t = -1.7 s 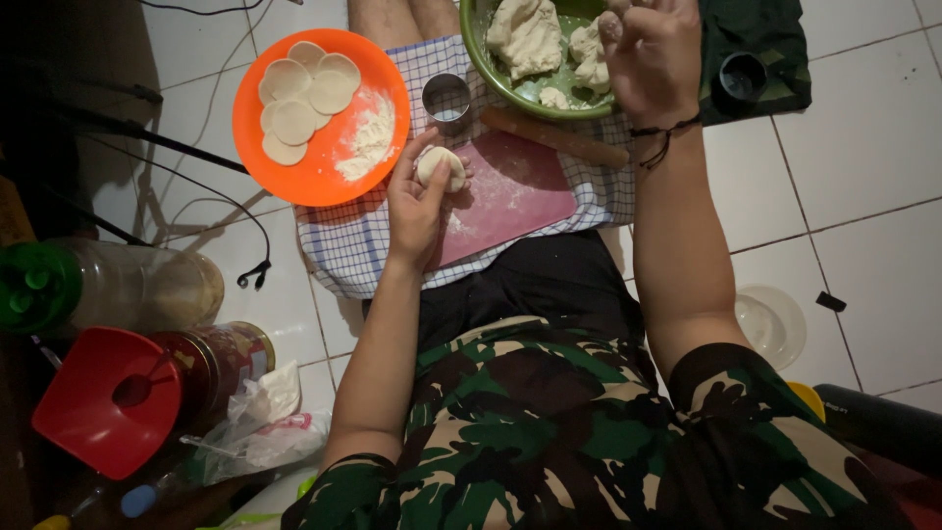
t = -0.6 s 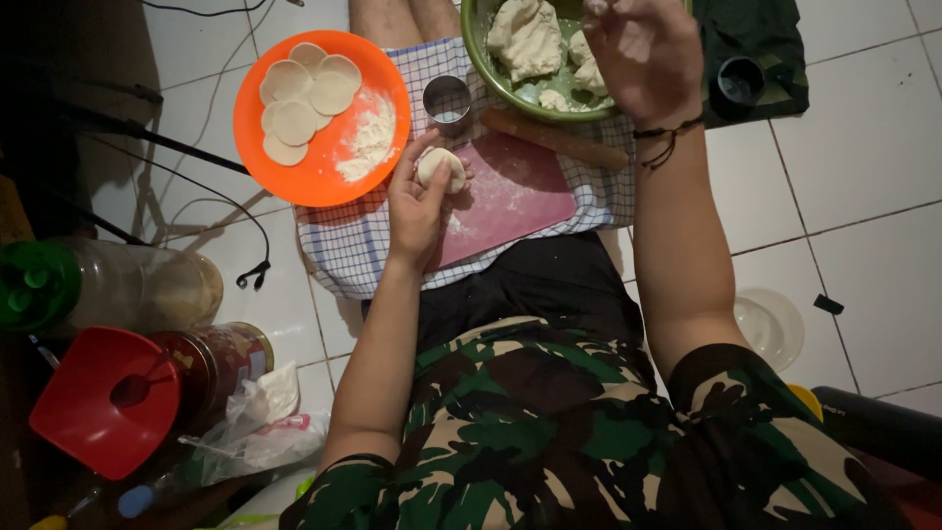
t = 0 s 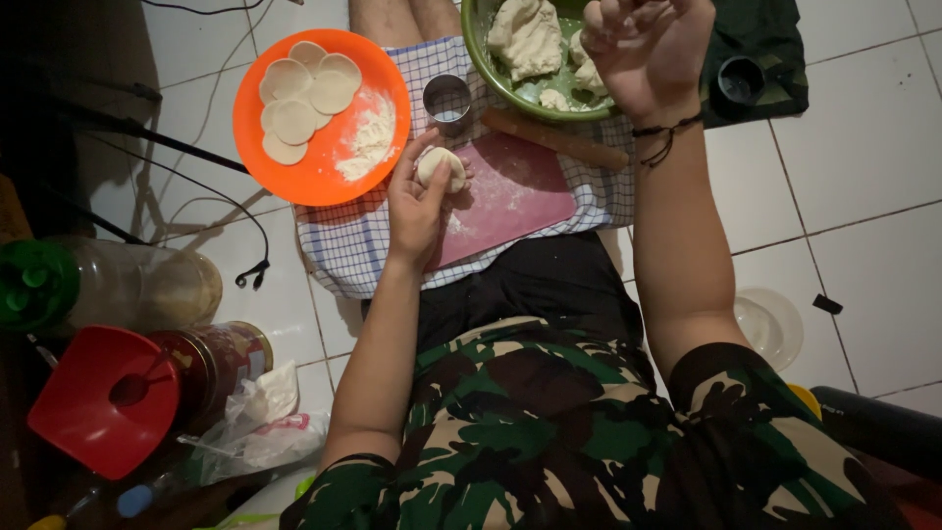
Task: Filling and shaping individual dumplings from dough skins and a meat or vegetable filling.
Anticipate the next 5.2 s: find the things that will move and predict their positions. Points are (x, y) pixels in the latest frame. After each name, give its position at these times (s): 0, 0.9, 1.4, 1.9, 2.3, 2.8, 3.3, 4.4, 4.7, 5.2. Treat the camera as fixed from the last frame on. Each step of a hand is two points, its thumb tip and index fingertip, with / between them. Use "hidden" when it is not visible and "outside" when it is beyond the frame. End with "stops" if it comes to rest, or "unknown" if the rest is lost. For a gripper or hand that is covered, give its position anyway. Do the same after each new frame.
left hand: (445, 166)/(435, 130) (446, 167)/(437, 128) (445, 166)/(436, 130) (445, 166)/(436, 130) (447, 166)/(438, 130) (445, 165)/(439, 130) (446, 165)/(437, 130) (421, 158)/(427, 126) (433, 165)/(449, 142) (444, 163)/(453, 140)
right hand: outside/(659, 25) (587, 15)/(574, 25) (546, 33)/(543, 27) (558, 50)/(566, 53) (552, 52)/(567, 51) (571, 37)/(574, 46) (586, 14)/(593, 48) (447, 182)/(466, 123) (454, 193)/(458, 196) (464, 188)/(460, 184)

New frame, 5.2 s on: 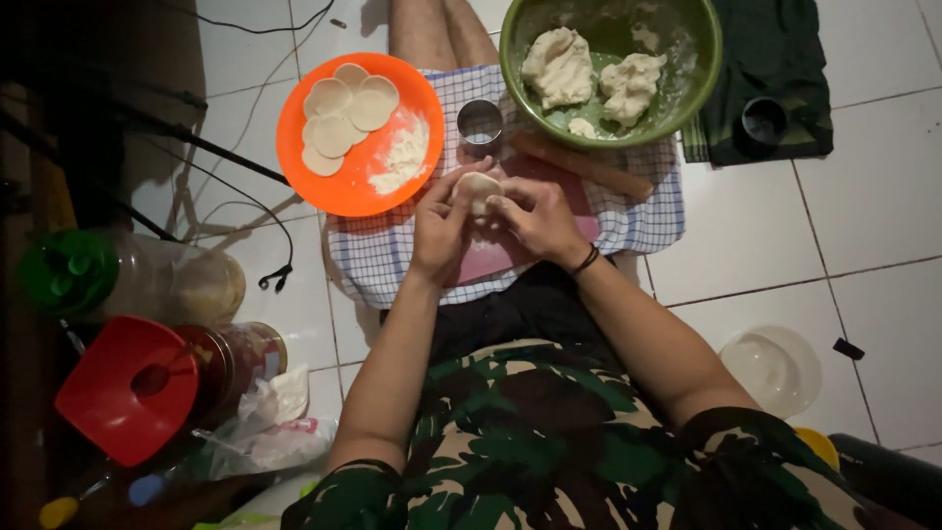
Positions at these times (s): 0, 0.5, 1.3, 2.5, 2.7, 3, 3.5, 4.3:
small round dough skin: (480, 191) (437, 181) (353, 202) (373, 200) (374, 201) (374, 202) stops
left hand: (472, 181)/(482, 161) (413, 173)/(424, 155) (328, 199)/(347, 178) (347, 192)/(371, 171) (347, 192)/(373, 172) (347, 193)/(373, 173) (350, 194)/(377, 173) (355, 194)/(381, 175)
right hand: (488, 206)/(485, 203) (528, 155)/(516, 141) (400, 154)/(409, 144) (501, 196)/(490, 187) (508, 203)/(503, 192) (500, 204)/(496, 193) (506, 192)/(507, 183) (500, 252)/(495, 202)

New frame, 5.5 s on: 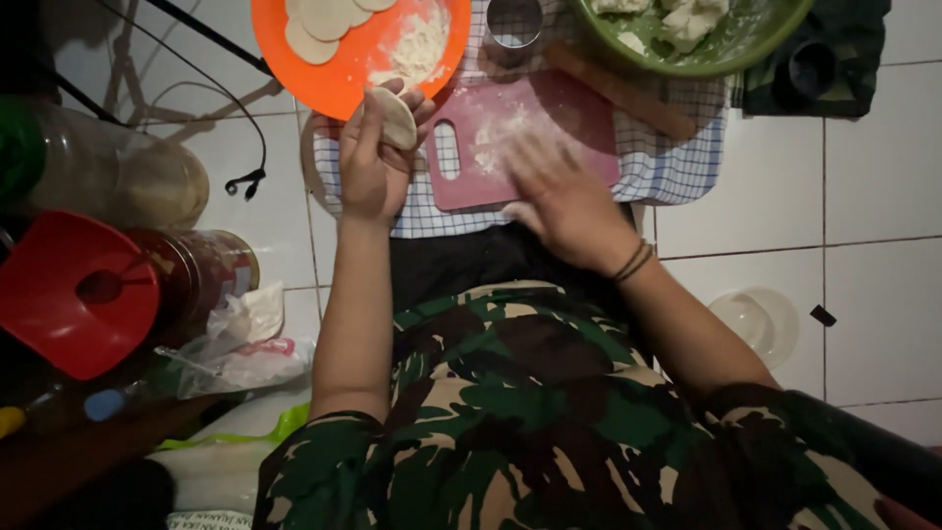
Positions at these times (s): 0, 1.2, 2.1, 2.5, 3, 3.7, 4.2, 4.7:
small round dough skin: (393, 118) (503, 119) (533, 115) (531, 106) (528, 98) (530, 103) (522, 85) (517, 127)
left hand: (367, 103)/(396, 81) (511, 113)/(504, 57) (434, 106)/(416, 70) (448, 109)/(415, 68) (549, 179)/(546, 133) (547, 199)/(552, 133) (555, 171)/(551, 128) (524, 123)/(526, 94)
right hand: (505, 210)/(502, 149) (511, 108)/(506, 52) (533, 103)/(520, 92) (564, 83)/(523, 76) (577, 79)/(517, 68) (580, 78)/(526, 66) (566, 78)/(515, 84) (520, 127)/(517, 128)

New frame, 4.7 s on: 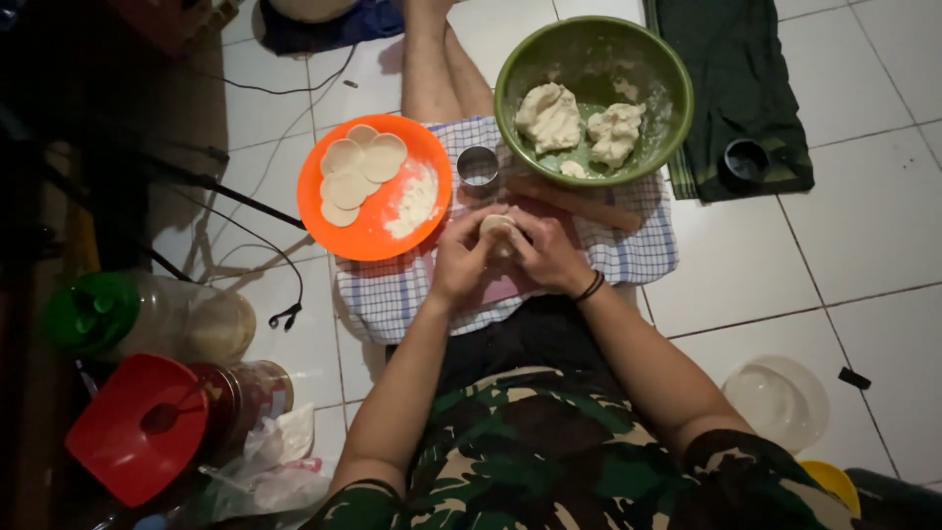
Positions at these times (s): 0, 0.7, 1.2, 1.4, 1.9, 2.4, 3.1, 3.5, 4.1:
left hand: (503, 226)/(502, 204) (484, 213)/(501, 206) (493, 226)/(510, 213) (482, 212)/(502, 211) (500, 218)/(510, 217) (496, 216)/(505, 218) (481, 197)/(502, 206) (490, 212)/(489, 209) (482, 209)/(481, 218)
right hand: (500, 230)/(498, 230) (498, 247)/(490, 234) (505, 235)/(497, 232) (501, 242)/(494, 226) (496, 241)/(488, 219) (500, 232)/(497, 223) (498, 231)/(499, 217) (507, 220)/(506, 203) (494, 243)/(497, 221)

